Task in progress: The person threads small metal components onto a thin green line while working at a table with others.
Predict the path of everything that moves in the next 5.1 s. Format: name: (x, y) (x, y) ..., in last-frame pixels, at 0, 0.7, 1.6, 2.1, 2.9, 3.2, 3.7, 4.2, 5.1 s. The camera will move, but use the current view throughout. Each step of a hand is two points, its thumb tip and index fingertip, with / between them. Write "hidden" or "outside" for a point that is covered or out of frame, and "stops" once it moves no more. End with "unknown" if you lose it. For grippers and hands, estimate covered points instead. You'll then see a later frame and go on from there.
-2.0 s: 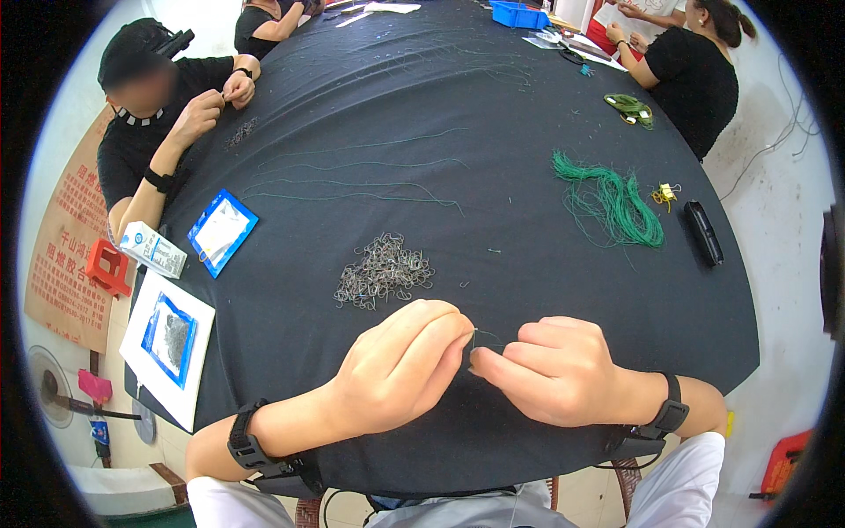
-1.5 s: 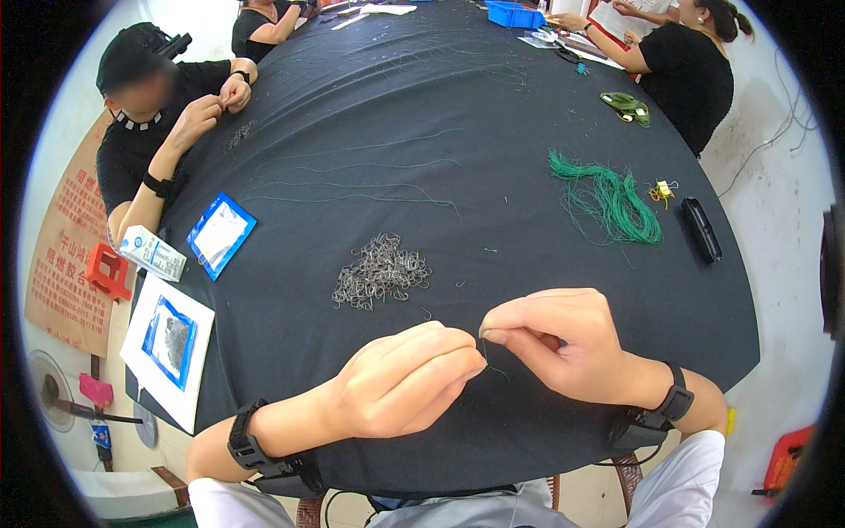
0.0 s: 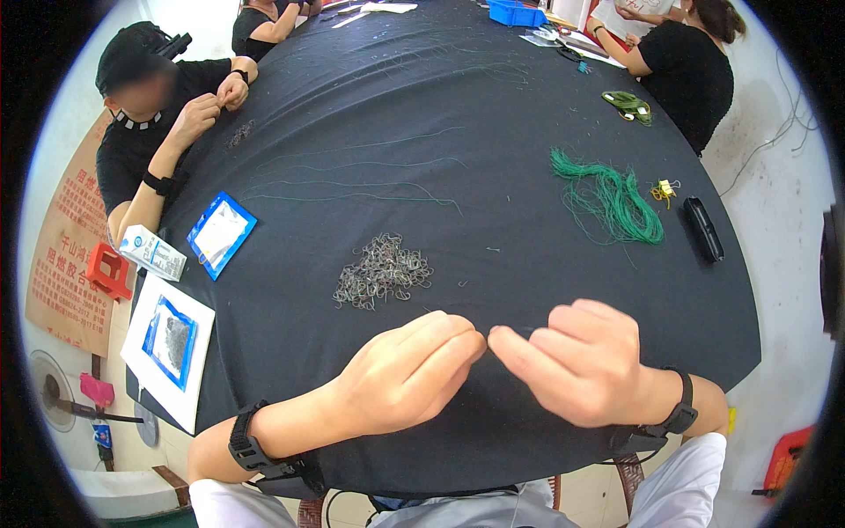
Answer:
thin green line: (486, 337) (494, 356) (489, 332) (497, 349) (484, 358) (492, 339) (495, 347) (492, 337) (485, 346)
left hand: (461, 349)/(472, 334) (467, 363)/(476, 346) (456, 339)/(462, 328) (460, 357)/(470, 341) (463, 360)/(469, 345) (460, 352)/(466, 335) (473, 361)/(481, 353) (463, 352)/(473, 336) (461, 341)/(467, 331)
right hand: (528, 368)/(509, 336) (507, 330)/(502, 323) (484, 371)/(481, 357) (513, 333)/(506, 320) (489, 361)/(473, 363) (488, 383)/(481, 369) (507, 330)/(502, 322) (500, 323)/(494, 317) (507, 352)/(500, 342)

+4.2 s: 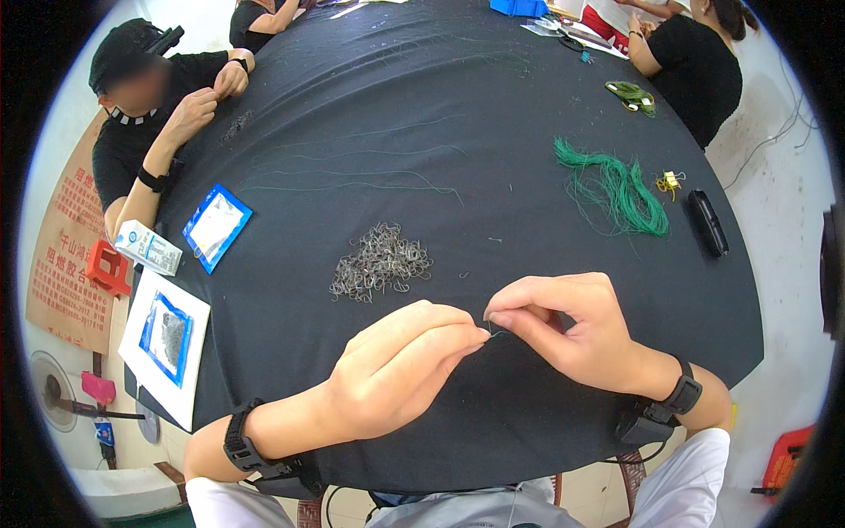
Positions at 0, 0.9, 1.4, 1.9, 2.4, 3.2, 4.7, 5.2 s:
thin green line: (494, 331) (487, 341) (491, 346) (491, 345) (484, 350) (461, 292) (458, 328) (476, 327)
small metal fishing hook: hidden hidden hidden (489, 343) (487, 350) (480, 333) (486, 321) (478, 317)
left hand: (463, 347)/(473, 330) (461, 336)/(468, 326) (464, 350)/(471, 338) (462, 346)/(468, 333) (465, 348)/(469, 336) (457, 331)/(460, 325) (455, 341)/(462, 294) (464, 321)/(464, 315)
right hand: (502, 316)/(496, 311) (509, 347)/(503, 337) (495, 338)/(489, 325) (511, 352)/(510, 341) (484, 346)/(477, 350) (491, 331)/(484, 333) (508, 314)/(498, 317) (491, 315)/(484, 317)

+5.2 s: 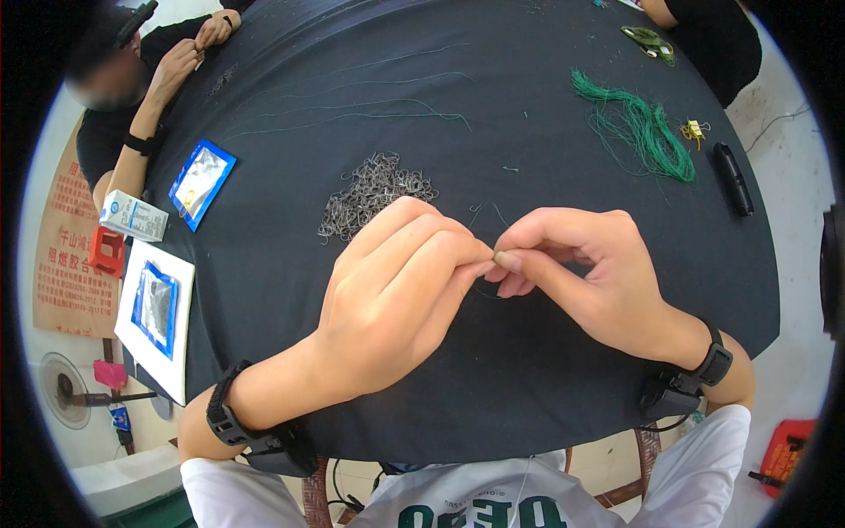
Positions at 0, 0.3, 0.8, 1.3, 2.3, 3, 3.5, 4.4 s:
thin green line: (491, 271) (495, 240) (510, 208) (590, 163) (544, 173) (560, 172) stops
small metal fishing hook: (494, 257) (492, 256) (483, 236) (487, 232) (496, 258) (488, 264) (490, 265) (496, 276)
left hand: (476, 263)/(477, 254) (469, 259)/(472, 254) (468, 241)/(467, 237) (468, 239)/(467, 235) (472, 264)/(473, 249) (467, 269)/(472, 254) unknown
right hand: (510, 255)/(501, 258) (518, 254)/(507, 253) (598, 128)/(571, 140) (739, 71)/(719, 51) (513, 258)/(508, 253) (506, 262)/(501, 270) (506, 272)/(496, 278) (507, 277)/(498, 282)

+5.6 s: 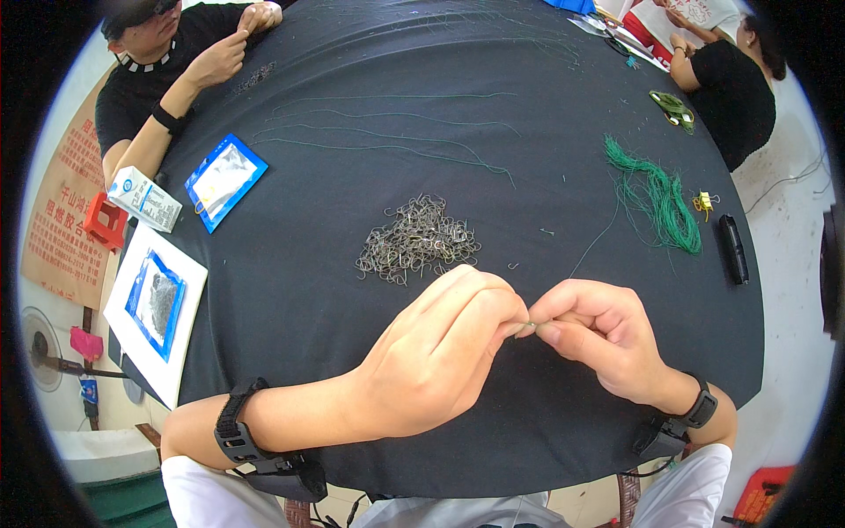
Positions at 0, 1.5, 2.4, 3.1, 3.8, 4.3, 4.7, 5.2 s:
thin green line: (593, 246) (593, 246) (603, 249) (605, 256) (603, 259) (602, 257) (608, 257) (614, 253)
small metal fishing hook: (532, 323) (531, 322) (523, 335) (519, 359) (523, 363) (520, 360) (526, 340) (530, 338)
left hand: (508, 319)/(518, 314) (504, 320)/(515, 309) (506, 330)/(521, 312) (502, 362)/(506, 356) (512, 361)/(517, 364) (500, 338)/(502, 334) (510, 344)/(513, 334) (516, 345)/(520, 332)
right hand: (543, 329)/(522, 323) (544, 329)/(519, 323) (547, 336)/(534, 327) (539, 361)/(529, 353) (541, 355)/(532, 350) (541, 350)/(535, 342) (542, 340)/(539, 330) (538, 335)/(536, 330)

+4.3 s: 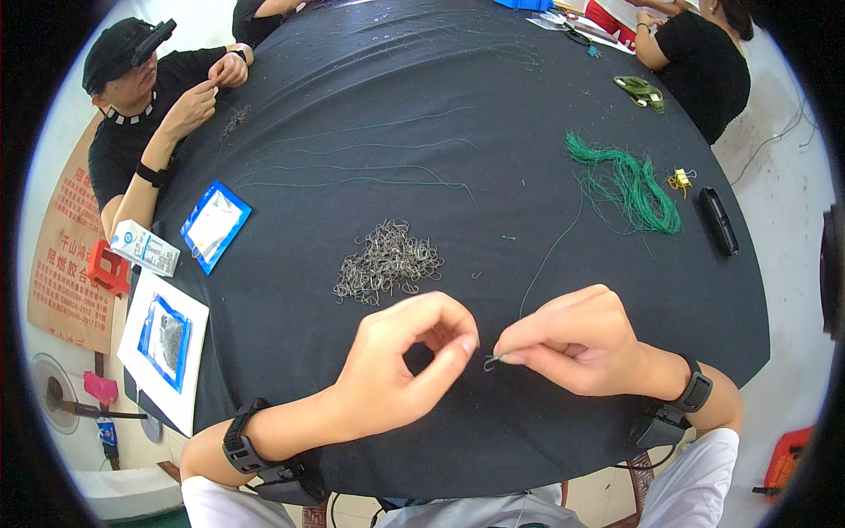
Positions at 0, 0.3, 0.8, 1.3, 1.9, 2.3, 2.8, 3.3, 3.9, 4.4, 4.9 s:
thin green line: (547, 257) (550, 257) (556, 253) (449, 248) (354, 121) (359, 127) (356, 118) stops
small metal fishing hook: (490, 363) (493, 344) (498, 342) (416, 216) hidden hidden hidden hidden hidden hidden hidden
thin green line: hidden hidden hidden hidden hidden hidden hidden (592, 174) (598, 219) (538, 255) (502, 253)
left hand: (469, 345)/(471, 341) (479, 349)/(478, 339) (486, 350)/(484, 337) (404, 217)/(398, 211) (260, 145)/(259, 147) (255, 149)/(251, 149) (252, 153)/(250, 155) (351, 229)/(343, 222) (360, 290)/(357, 275) (466, 334)/(495, 268) (486, 273)/(488, 264)
right hand: (510, 352)/(501, 345) (511, 342)/(503, 333) (507, 338)/(505, 333) (524, 279)/(518, 285) (468, 99)/(469, 103) (471, 93)/(480, 95) (567, 117)/(566, 117) (600, 167)/(603, 160) (611, 233)/(619, 227) (546, 303)/(552, 294) (514, 251)/(518, 242)

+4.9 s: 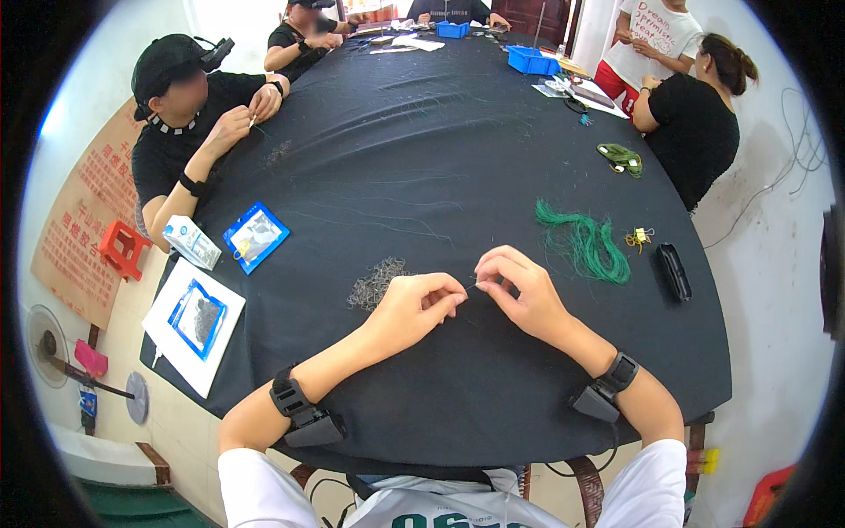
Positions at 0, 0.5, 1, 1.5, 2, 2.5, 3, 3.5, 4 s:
thin green line: (473, 286) (481, 268) (492, 254) (470, 298) (460, 300) (459, 303) (460, 310) (458, 316) (498, 280)
small metal fishing hook: hidden hidden hidden hidden (423, 320) (423, 320) (431, 320) (438, 320) (458, 328)
left hand: (459, 299)/(462, 294) (444, 289)/(450, 286) (436, 273)/(438, 272) (455, 303)/(457, 296) (426, 280)/(424, 271) (421, 310)/(417, 305) (438, 317)/(430, 309) (433, 327)/(429, 318) (451, 333)/(448, 324)
right hand: (482, 286)/(484, 279) (521, 253)/(521, 253) (550, 239)/(551, 236) (466, 317)/(464, 272) (475, 306)/(473, 310) (477, 308)/(473, 314) (475, 313)/(473, 317) (475, 317)/(475, 319) (471, 327)/(471, 322)

